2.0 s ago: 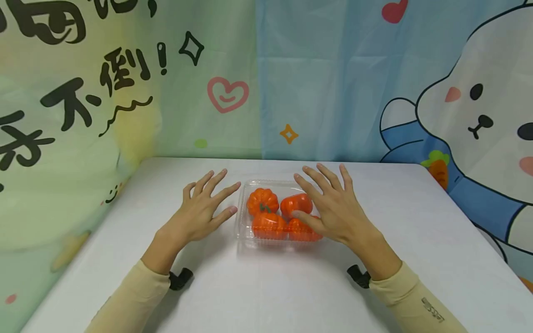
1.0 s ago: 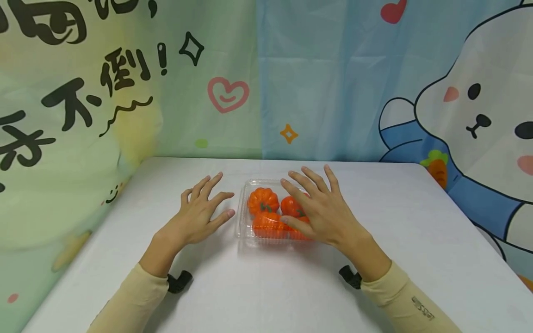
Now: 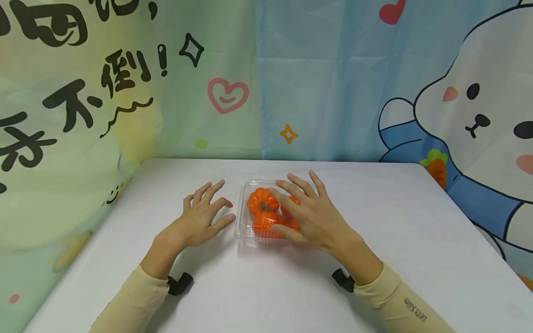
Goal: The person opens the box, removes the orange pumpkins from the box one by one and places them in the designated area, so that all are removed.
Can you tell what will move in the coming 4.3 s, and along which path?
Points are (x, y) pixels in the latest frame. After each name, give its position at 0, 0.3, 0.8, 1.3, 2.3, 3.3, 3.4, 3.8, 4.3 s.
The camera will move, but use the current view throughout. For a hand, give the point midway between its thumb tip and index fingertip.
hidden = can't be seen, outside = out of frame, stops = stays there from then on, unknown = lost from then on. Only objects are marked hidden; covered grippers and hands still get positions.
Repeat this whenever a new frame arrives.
left hand: (241, 211) (240, 215) (241, 219) (240, 222) (240, 227) stops
right hand: (278, 208) (272, 213) (268, 218) (263, 224) (258, 230) (260, 238) (261, 237) (261, 235) (259, 232)

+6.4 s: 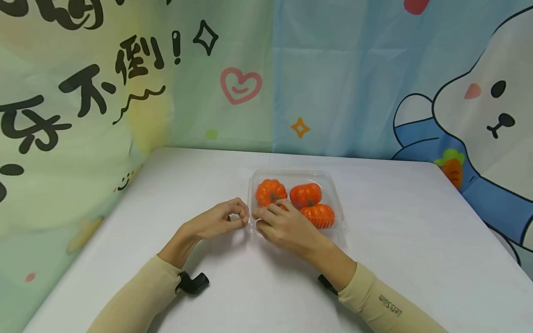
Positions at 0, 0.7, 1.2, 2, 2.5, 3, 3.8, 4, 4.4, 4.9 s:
right hand: (265, 221) (265, 215) (272, 214) (298, 214) (310, 215) (320, 217) (324, 217) (325, 215) (326, 211) (345, 193)

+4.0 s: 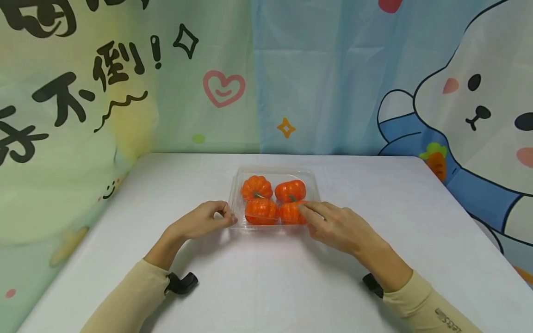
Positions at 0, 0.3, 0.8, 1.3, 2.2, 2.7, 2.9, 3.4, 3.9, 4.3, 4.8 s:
right hand: (311, 214) (311, 210) (327, 191) (330, 163) (324, 155) (318, 158) (317, 161) (315, 168) (316, 173) (314, 178) (308, 178)

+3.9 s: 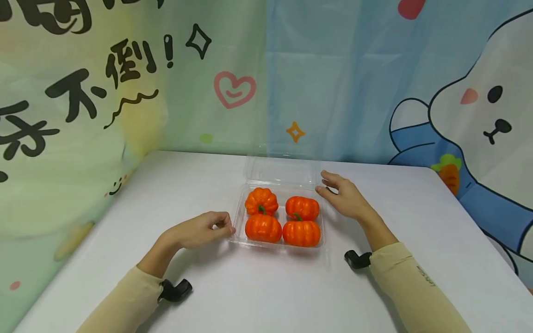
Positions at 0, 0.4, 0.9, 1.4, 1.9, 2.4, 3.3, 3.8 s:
small orange pumpkin: (302, 209) (302, 209) (302, 209) (302, 209) (302, 209) (307, 209) (310, 196) (316, 194)
right hand: (324, 180) (323, 185) (317, 184) (310, 197) (310, 206) (309, 209) (310, 199) (317, 193)

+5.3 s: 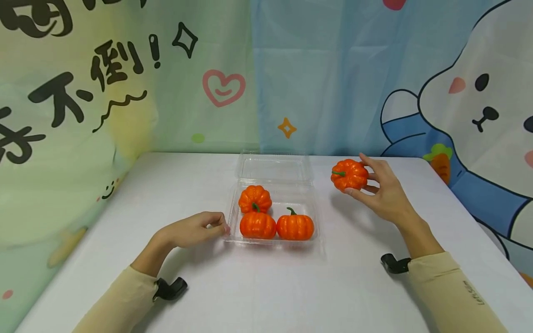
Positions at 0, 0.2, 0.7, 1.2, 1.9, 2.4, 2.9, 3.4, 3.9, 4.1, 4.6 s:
small orange pumpkin: (350, 176) (361, 173) (373, 175) (387, 175) (400, 178) (405, 180) stops
right hand: (357, 174) (366, 172) (379, 175) (394, 175) (408, 176) (416, 179) (416, 182) (418, 181) (416, 173) (415, 173) (392, 170)

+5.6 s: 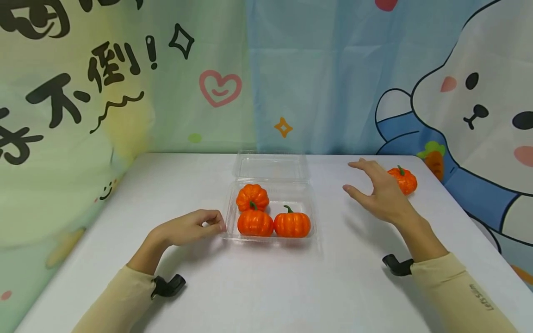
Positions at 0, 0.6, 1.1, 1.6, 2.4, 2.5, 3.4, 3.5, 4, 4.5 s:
small orange pumpkin: (292, 225) (292, 225) (292, 225) (292, 225) (287, 226) (287, 226) (290, 214) (290, 212) (297, 197) (316, 183)
right hand: (350, 177) (330, 184) (313, 199) (306, 210) (296, 221) (295, 222) (295, 214) (296, 213) (306, 199) (323, 185)

